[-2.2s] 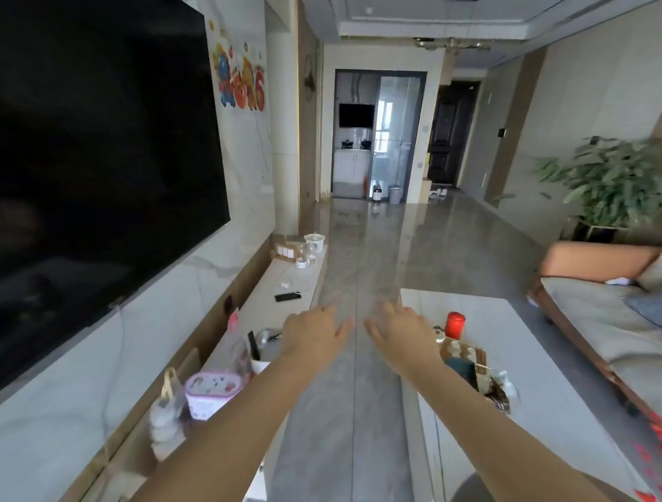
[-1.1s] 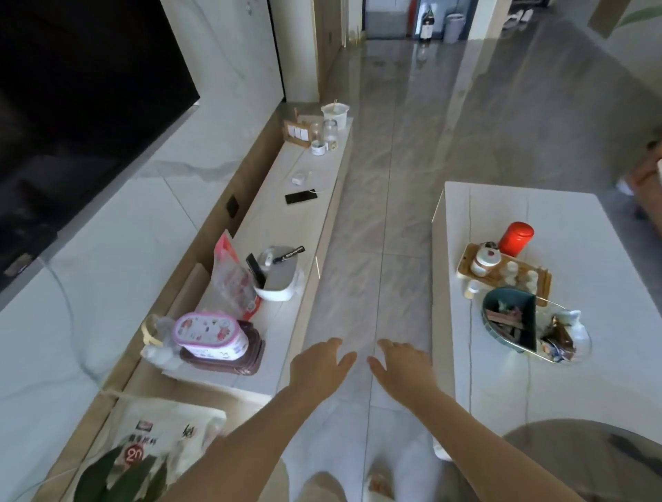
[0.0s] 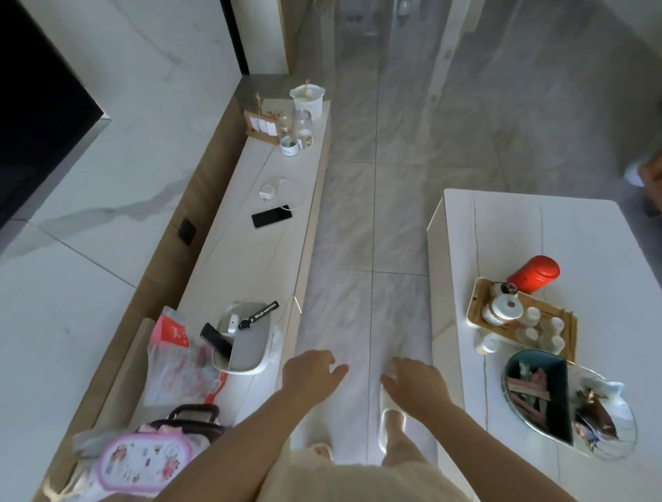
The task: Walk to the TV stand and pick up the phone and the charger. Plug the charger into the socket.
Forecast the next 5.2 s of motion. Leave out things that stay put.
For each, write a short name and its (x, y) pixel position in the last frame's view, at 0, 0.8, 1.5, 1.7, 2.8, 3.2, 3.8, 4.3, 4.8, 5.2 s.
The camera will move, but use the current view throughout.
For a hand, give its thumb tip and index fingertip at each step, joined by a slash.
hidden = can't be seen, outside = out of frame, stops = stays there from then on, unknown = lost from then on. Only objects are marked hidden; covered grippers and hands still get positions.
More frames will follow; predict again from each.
white charger plug: (267, 193) (267, 193) (267, 193) (267, 193) (267, 193) (267, 193) (267, 193) (265, 193) (268, 197) (254, 201)
left hand: (347, 363)/(333, 358) (386, 263)/(369, 270) (369, 180)/(357, 191) (360, 169)/(350, 181) (294, 155)/(297, 166) (271, 163)/(276, 172) (253, 183)/(260, 186) (258, 195)/(254, 204) (263, 192)/(255, 199) (251, 197)/(246, 200)
right hand: (384, 371)/(392, 367) (415, 258)/(417, 256) (388, 174)/(390, 177) (383, 164)/(384, 167) (306, 137)/(306, 140) (278, 144)/(283, 139) (259, 168)/(259, 172) (264, 187)/(259, 185) (268, 185)/(262, 190) (250, 182)/(246, 186)

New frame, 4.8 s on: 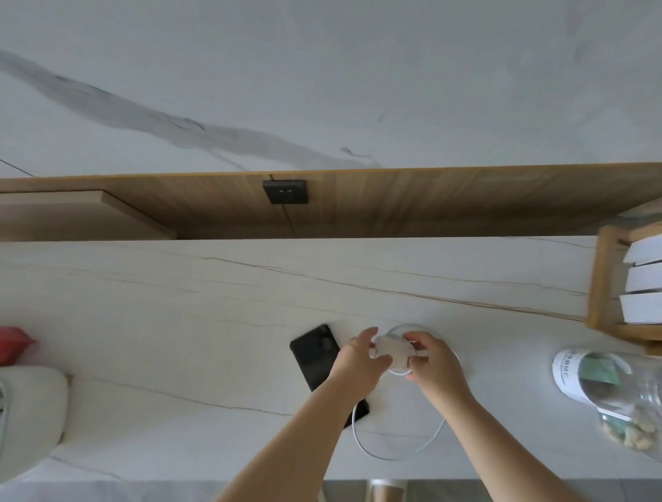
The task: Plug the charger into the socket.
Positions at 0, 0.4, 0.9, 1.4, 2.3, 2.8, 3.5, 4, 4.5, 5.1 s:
white charger plug: (392, 352) (349, 337) (359, 342) (370, 345) (296, 244) (287, 207) (289, 211) (285, 207) stops
white charging cable: (403, 409) (401, 403) (392, 393) (404, 367) (324, 293) (323, 295) (319, 296) (315, 298) (322, 291) (315, 296)
left hand: (386, 353)/(374, 324) (347, 335)/(340, 320) (331, 337)/(334, 308) (354, 348)/(366, 316) (272, 242)/(306, 252) (295, 262)/(297, 252) (285, 253)/(286, 252) (269, 212)/(274, 204) (273, 218)/(281, 208) (283, 214)/(284, 204)
right hand: (417, 359)/(403, 339) (390, 326)/(372, 317) (385, 310)/(372, 297) (401, 298)/(399, 299) (286, 238)/(292, 239) (278, 204)/(285, 206) (283, 205)/(291, 209) (280, 203)/(287, 207) (280, 202)/(284, 205) (284, 200)/(282, 206)

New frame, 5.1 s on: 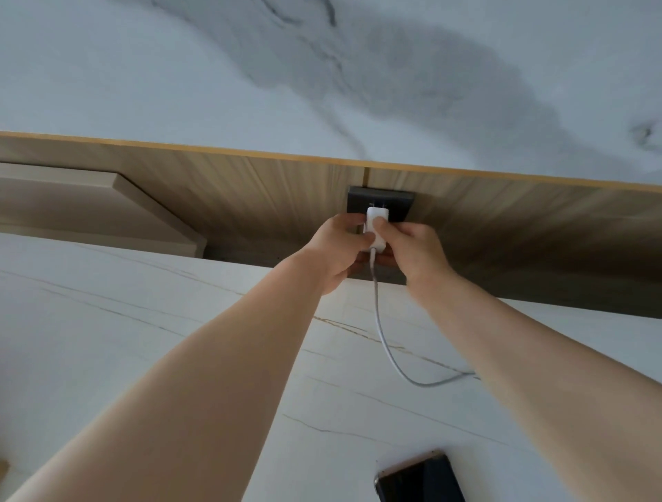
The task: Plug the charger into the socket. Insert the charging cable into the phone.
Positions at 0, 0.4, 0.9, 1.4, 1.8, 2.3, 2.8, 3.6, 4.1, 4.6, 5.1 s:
white charging cable: (403, 375) (404, 369) (394, 374) (411, 379) (449, 378) (556, 416) outside outside outside outside outside
left hand: (375, 240)/(371, 224) (373, 239)/(368, 223) (371, 223)/(365, 213) (380, 247)/(367, 220) (380, 377)/(359, 340) outside outside outside outside outside outside
right hand: (377, 218)/(372, 228) (381, 219)/(372, 228) (384, 206)/(377, 220) (397, 232)/(390, 226) (532, 412)/(519, 364) (575, 468)/(556, 487) outside outside outside outside outside

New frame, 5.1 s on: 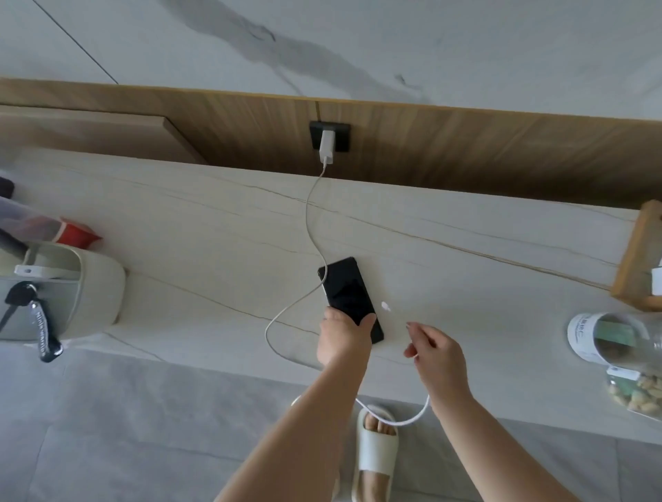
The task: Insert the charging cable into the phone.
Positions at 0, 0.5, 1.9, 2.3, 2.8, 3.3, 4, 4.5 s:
white charging cable: (310, 366) (316, 344) hidden hidden hidden hidden hidden hidden
left hand: (369, 314)/(339, 322) (367, 311)/(360, 316) unknown
right hand: (412, 325)/(402, 330) (431, 310)/(417, 312) unknown

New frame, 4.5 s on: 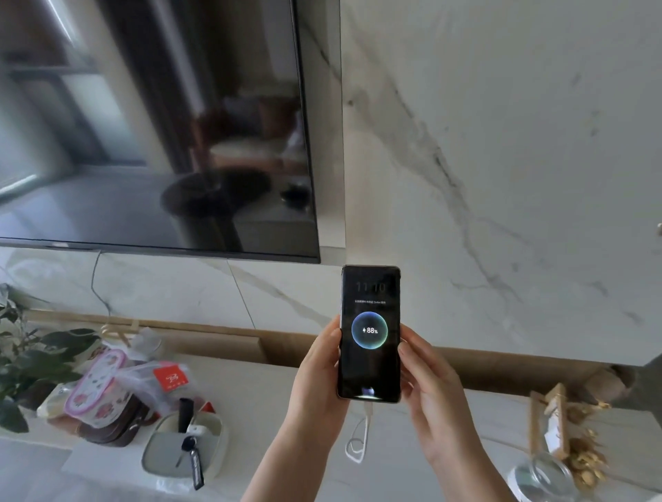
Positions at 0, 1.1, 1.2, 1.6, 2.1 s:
black smartphone: (369, 333) (390, 428) (392, 429) (393, 431) (392, 438)
white charging cable: (359, 440) (375, 477) (375, 478) (378, 484) (379, 489)
left hand: (353, 329)/(373, 321) (374, 439)/(383, 423) (376, 438)/(384, 424) (375, 441)/(383, 428) (375, 449)/(383, 438)
right hand: (397, 345)/(388, 322) (404, 440)/(392, 425) (406, 441)/(394, 426) (404, 443)/(394, 430) (403, 451)/(392, 440)

